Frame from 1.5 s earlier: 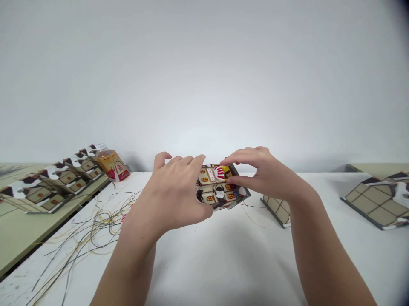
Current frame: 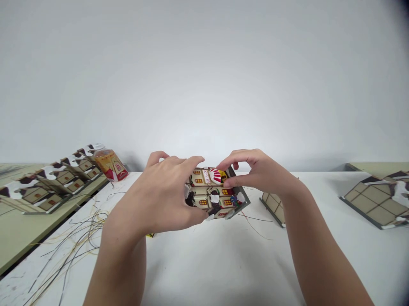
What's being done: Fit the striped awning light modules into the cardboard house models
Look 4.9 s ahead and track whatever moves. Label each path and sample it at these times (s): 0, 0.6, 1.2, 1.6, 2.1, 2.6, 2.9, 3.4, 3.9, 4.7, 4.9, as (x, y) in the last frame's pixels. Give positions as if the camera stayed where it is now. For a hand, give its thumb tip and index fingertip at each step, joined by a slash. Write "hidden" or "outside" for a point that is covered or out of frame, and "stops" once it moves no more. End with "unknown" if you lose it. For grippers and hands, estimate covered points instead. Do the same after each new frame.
cardboard house model: (213, 191) (214, 187) (212, 184) (212, 173) stops
striped awning light module: (220, 177) (219, 172) (216, 172) (217, 160) (222, 158) (218, 162) (216, 163) (218, 163) (220, 161) (217, 165) (217, 165)
left hand: (203, 206)/(204, 166) (204, 201)/(205, 163) (201, 197)/(203, 170) (203, 189)/(210, 154) (208, 187)/(216, 154) (204, 190)/(214, 166) (202, 191)/(211, 168) (204, 192)/(211, 167) (205, 191)/(213, 165) (200, 189)/(213, 165) (201, 188)/(211, 167)
right hand: (225, 186)/(218, 173) (225, 176)/(215, 170) (220, 173)/(214, 173) (221, 165)/(233, 133) (219, 162)/(218, 151) (213, 170)/(211, 164) (211, 169)/(209, 167) (212, 166)/(211, 167) (214, 165)/(215, 161) (222, 166)/(217, 164) (223, 166)/(217, 165)

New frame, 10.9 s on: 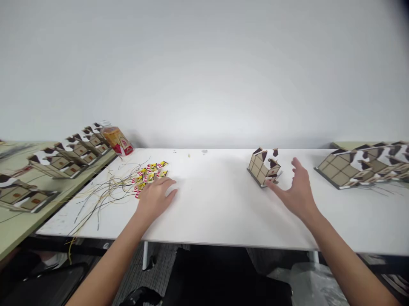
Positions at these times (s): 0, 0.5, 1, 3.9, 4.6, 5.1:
cardboard house model: (264, 167) (262, 167) (259, 167) (232, 173) stops
left hand: (174, 187)/(175, 182) (143, 181)/(147, 173) unknown

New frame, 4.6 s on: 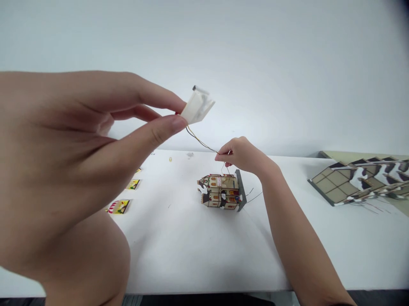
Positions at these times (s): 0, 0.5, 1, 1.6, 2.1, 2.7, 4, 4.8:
striped awning light module: hidden (203, 131) (201, 148) (221, 131) (218, 139) (219, 140) (223, 173) (227, 180)
right hand: (218, 159)/(221, 165) (219, 179)/(218, 180) (229, 185)/(224, 178) (206, 185)/(201, 164) (211, 173)/(209, 174) (209, 167)/(212, 174) (243, 174)/(237, 165) (237, 188)/(236, 174)

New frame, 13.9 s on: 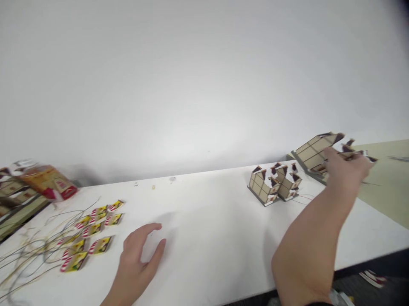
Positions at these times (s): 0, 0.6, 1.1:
cardboard house model: (342, 163) (194, 184) (192, 191)
left hand: (161, 241)/(158, 228) (124, 249)/(127, 237) (79, 266)/(97, 250)
right hand: (324, 149)/(337, 150) (189, 180)/(197, 165) (186, 197)/(179, 189)

